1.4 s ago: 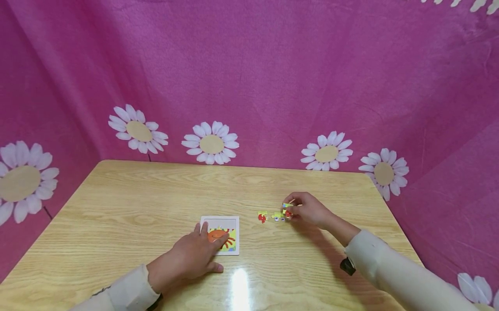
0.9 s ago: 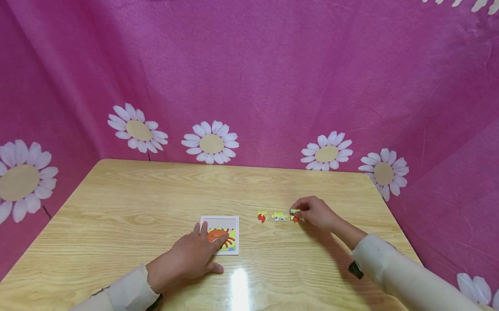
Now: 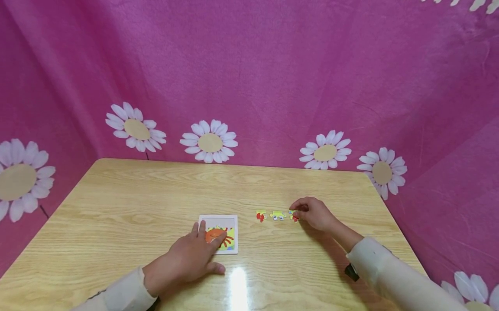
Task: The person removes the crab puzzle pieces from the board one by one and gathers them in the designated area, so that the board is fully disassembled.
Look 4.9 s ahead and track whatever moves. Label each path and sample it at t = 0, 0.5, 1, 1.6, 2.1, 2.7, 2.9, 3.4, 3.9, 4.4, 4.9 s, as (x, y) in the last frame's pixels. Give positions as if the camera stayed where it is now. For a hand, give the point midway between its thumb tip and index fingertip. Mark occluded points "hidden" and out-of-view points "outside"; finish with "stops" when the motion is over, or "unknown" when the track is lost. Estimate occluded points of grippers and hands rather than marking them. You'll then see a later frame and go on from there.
left hand: (231, 248) (225, 249) (215, 257) unknown
right hand: (293, 210) (293, 209) (293, 208) (290, 207) (279, 207) (257, 211) (250, 212) (230, 222) (218, 229) stops

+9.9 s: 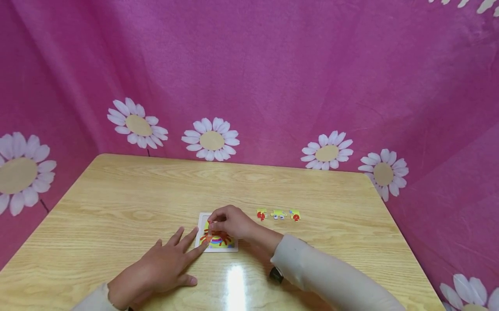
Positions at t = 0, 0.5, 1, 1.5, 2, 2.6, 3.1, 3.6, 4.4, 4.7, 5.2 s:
puzzle piece with crab's left legs: (211, 226) (217, 225) (226, 227) (238, 229) (252, 229) (262, 229) stops
right hand: (213, 224) (220, 221) (230, 221) (243, 223) (256, 224) (268, 225) (268, 225) (268, 225) (266, 223) (261, 222) (246, 222)

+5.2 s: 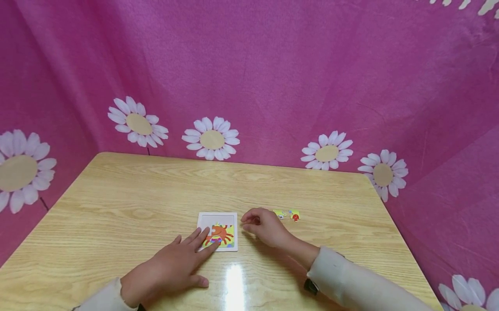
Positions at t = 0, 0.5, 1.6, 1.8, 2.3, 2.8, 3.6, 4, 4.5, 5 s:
right hand: (246, 222) (231, 225) (223, 227) (223, 227) (223, 227) (224, 227) (225, 225) (225, 225) (222, 221) (224, 219)

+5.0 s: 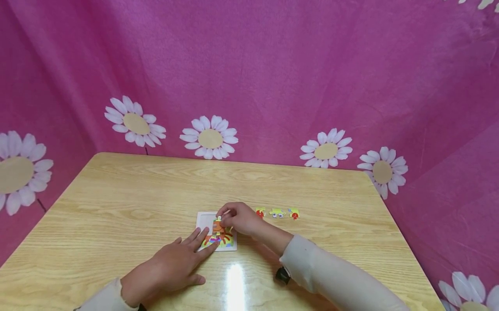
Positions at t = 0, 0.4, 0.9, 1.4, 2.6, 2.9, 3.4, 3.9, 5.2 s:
puzzle piece with orange crab body: (219, 225) (229, 224) (250, 223) (273, 224) (281, 228) stops
right hand: (223, 218) (234, 216) (253, 216) (275, 215) (282, 219) (282, 220) (282, 219) (280, 217) (241, 221)

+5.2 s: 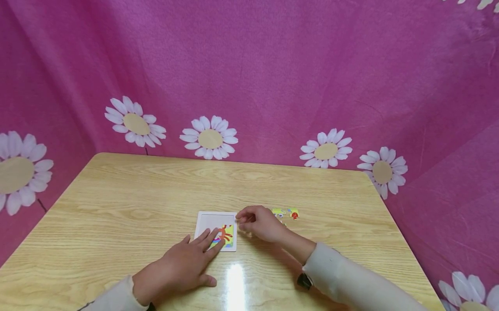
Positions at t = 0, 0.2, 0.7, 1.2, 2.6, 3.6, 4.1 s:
right hand: (241, 221) (237, 223) (234, 229) (235, 229) (233, 228) stops

